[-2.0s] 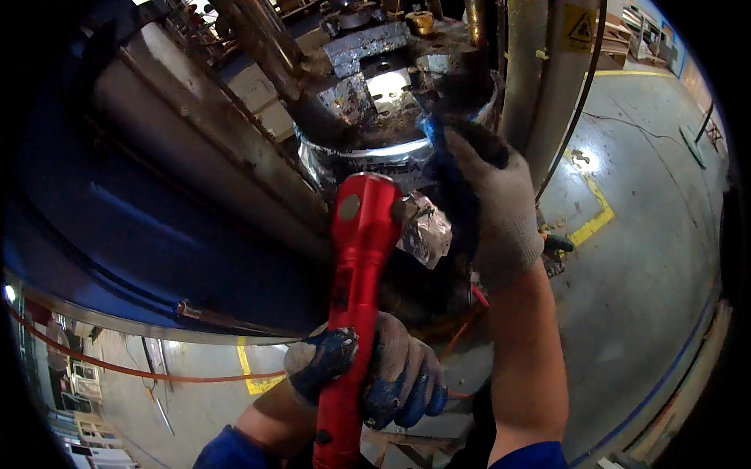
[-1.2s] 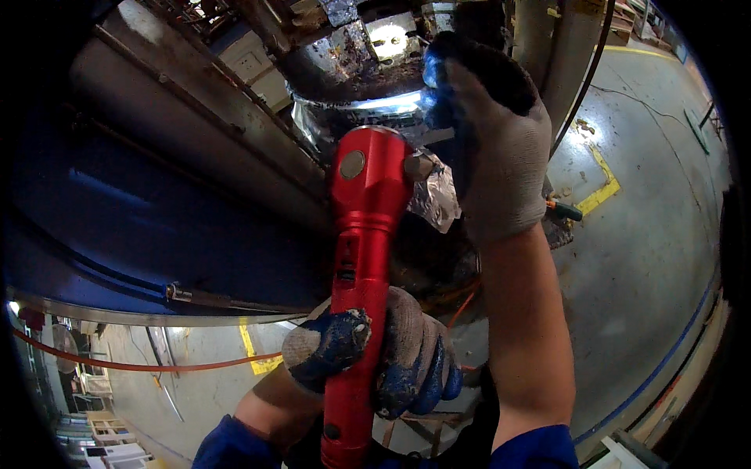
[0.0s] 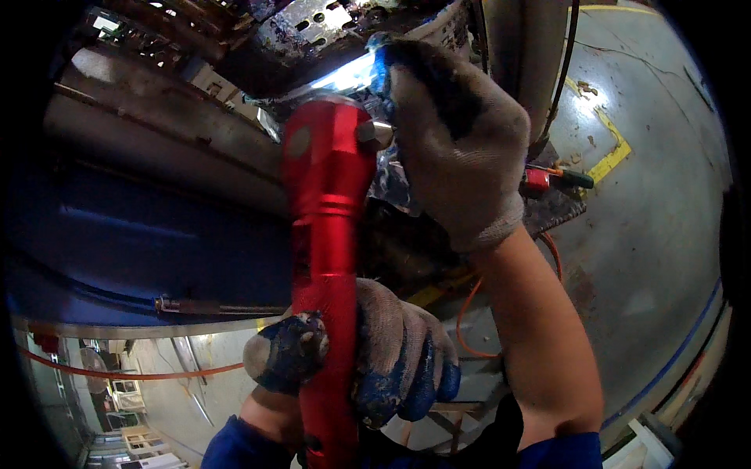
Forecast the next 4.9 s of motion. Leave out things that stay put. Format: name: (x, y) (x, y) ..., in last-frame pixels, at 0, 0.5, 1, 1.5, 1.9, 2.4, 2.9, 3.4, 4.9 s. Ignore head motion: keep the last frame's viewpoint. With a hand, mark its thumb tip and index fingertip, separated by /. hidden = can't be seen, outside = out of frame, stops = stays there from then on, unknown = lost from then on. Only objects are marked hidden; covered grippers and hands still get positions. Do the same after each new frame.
red flashlight: (325, 276) (307, 278) (285, 292) (285, 288) (331, 266) (335, 257) (366, 249) (373, 252) (374, 343)
left hand: (221, 336)/(334, 395) (228, 338)/(335, 398) (226, 334)/(322, 390) (216, 340)/(316, 387) (236, 348)/(347, 374) (299, 357)/(403, 363) (327, 317)/(421, 326) (362, 307)/(425, 311) (380, 368)/(396, 355)
right hand: (396, 81)/(394, 56) (361, 100)/(376, 74) (374, 88)/(369, 64) (413, 76)/(412, 41) (385, 82)/(390, 53) (409, 69)/(400, 48) (401, 101)/(415, 32) (434, 43)/(435, 20) (551, 220)/(552, 209)

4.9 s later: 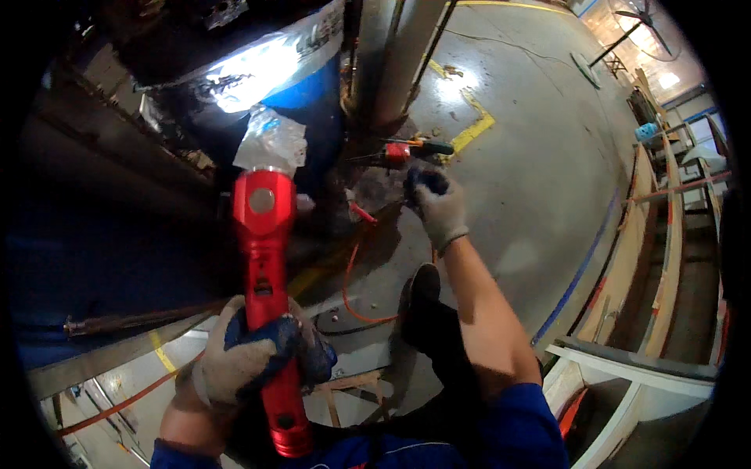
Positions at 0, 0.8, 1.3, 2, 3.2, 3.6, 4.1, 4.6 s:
red flashlight: (270, 307) (393, 361) (387, 370) (360, 362) (278, 264) (269, 265) (233, 247) (230, 257)
thin dark screwdriver: hidden hidden hidden hidden (362, 289) (360, 305) (377, 305) (351, 301)
left hand: (283, 327)/(293, 317) (403, 386)/(385, 389) (399, 401)/(385, 404) (374, 372)/(382, 376) (317, 288)/(318, 265) (314, 291)/(314, 257) (276, 269)/(270, 237) (278, 284)/(271, 245)
right hand: (412, 182)/(412, 172) (390, 258)/(392, 257) (334, 255)/(335, 247) (324, 257)/(332, 253) (382, 308)/(382, 294) (370, 323)/(367, 310) (387, 326)/(385, 314) (371, 324)/(371, 310)

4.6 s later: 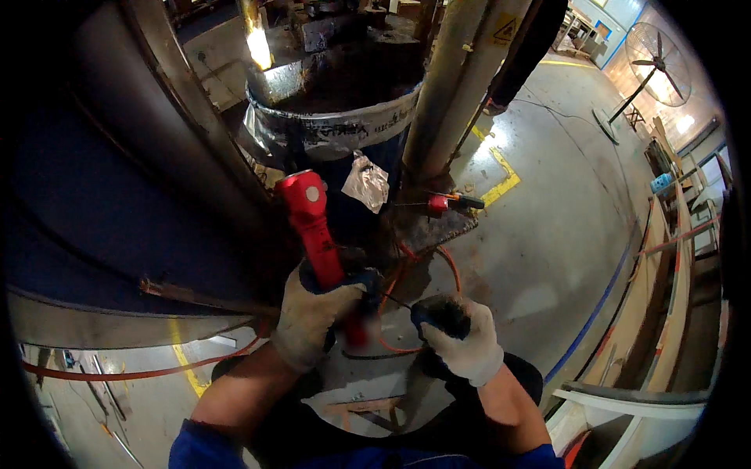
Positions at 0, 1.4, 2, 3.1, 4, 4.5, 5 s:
red flashlight: (325, 258) (340, 226) (330, 229) (321, 264) (329, 238) (338, 204) (351, 207)
thin dark screwdriver: (410, 307) (381, 124) (374, 110) hidden (362, 119) (359, 117) (369, 112)
small metal screw: hidden (381, 89) (375, 86) hidden hidden (363, 82) (373, 86)
left hand: (363, 283)/(358, 255) (347, 261)/(361, 260) (330, 266)/(353, 262) (325, 264)/(362, 266) (330, 268)/(360, 263) (343, 248)/(367, 247) (355, 247)/(375, 246)
right hand: (423, 326)/(423, 316) (372, 163)/(394, 140) (363, 140)/(387, 119) (388, 112)/(391, 111) (360, 139)/(362, 126) (355, 144)/(358, 127) (367, 135)/(365, 128)

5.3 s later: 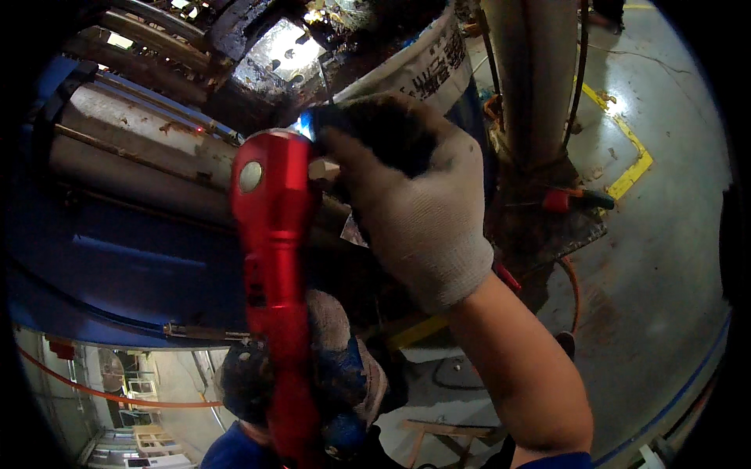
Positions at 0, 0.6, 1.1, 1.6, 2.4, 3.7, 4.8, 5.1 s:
red flashlight: (277, 299) (294, 312) (308, 324) (297, 331) (285, 342) (325, 332) (413, 342) (413, 340)
thin dark screwdriver: (330, 101) (364, 83) (365, 84) hidden hidden hidden (508, 278) (497, 259)
left hand: (241, 377)/(341, 350) (274, 330)/(341, 319) (300, 327)/(351, 325) (282, 341)/(343, 327) (265, 361)/(330, 347) (314, 340)/(362, 327) (422, 357)/(408, 350) (431, 349)/(415, 345)
right hand: (328, 145)/(334, 124) (386, 129)/(381, 89) (388, 129)/(378, 90) (377, 107)/(375, 67) (404, 84)/(397, 40) (403, 98)/(353, 57) (512, 336)/(516, 294) (510, 284)/(505, 257)

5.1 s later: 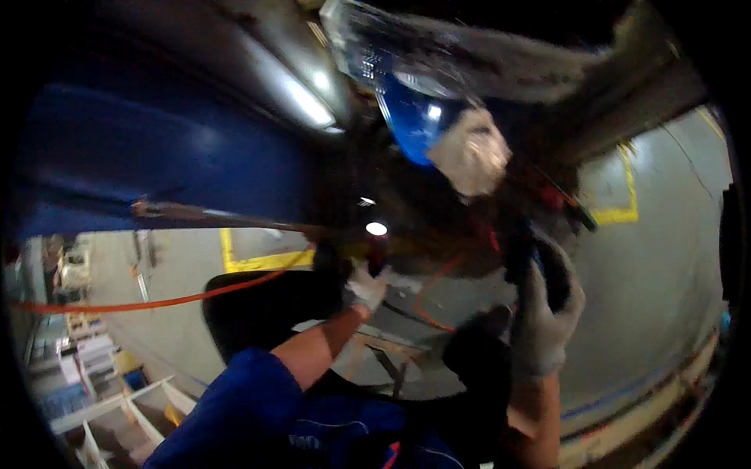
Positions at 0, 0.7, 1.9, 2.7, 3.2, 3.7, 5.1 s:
red flashlight: (375, 253) (335, 310) (308, 374) (171, 258) (112, 198) (119, 199) (56, 217)
thin dark screwdriver: (528, 234) (429, 254) (443, 241) (446, 238) (445, 237) (454, 241) (463, 232)
left hand: (391, 269)/(375, 259) (340, 321)/(343, 299) (307, 396)/(303, 349) (185, 292)/(152, 262) (118, 223)/(89, 197) (114, 216)/(94, 190) (32, 267)/(41, 215)
right hand: (532, 261)/(532, 236) (433, 278)/(436, 253) (445, 258)/(449, 236) (448, 257)/(455, 234) (442, 254)/(448, 234) (450, 256)/(455, 235) (460, 247)/(466, 229)

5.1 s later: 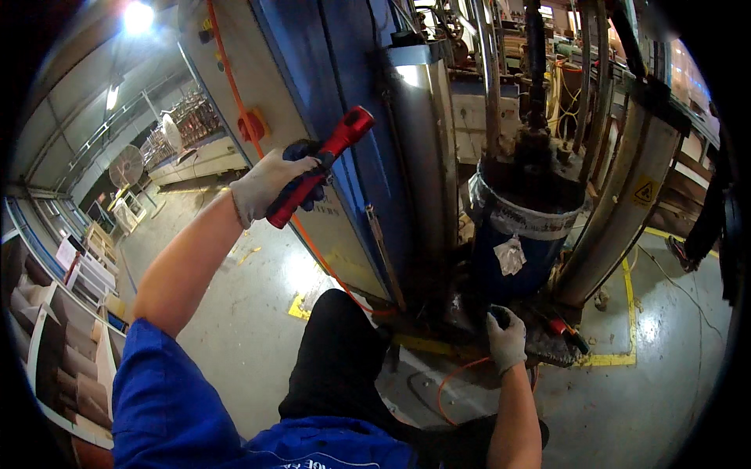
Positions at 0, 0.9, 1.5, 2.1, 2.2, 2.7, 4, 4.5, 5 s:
red flashlight: (319, 164) (294, 128) (307, 90) (302, 90) (308, 105) (308, 105) hidden hidden hidden
thin dark screwdriver: (492, 308) (491, 308) (493, 309) (492, 307) (507, 295) (534, 259) (528, 230) (527, 217) (525, 214)
left hand: (320, 163)/(325, 155) (289, 142)/(313, 118) (309, 100)/(325, 95) (309, 115)/(342, 96) (360, 174)/(387, 143) (524, 256)/(532, 244) (513, 229)/(525, 231) (511, 228)/(522, 227) (511, 228)/(522, 222)
right hand: (488, 315)/(493, 310) (488, 315)/(492, 309) (487, 316)/(491, 308) (490, 314)/(494, 306) (502, 306)/(507, 295) (522, 284)/(531, 262) (528, 247)/(532, 239) (524, 234)/(525, 234) (522, 230)/(527, 221)

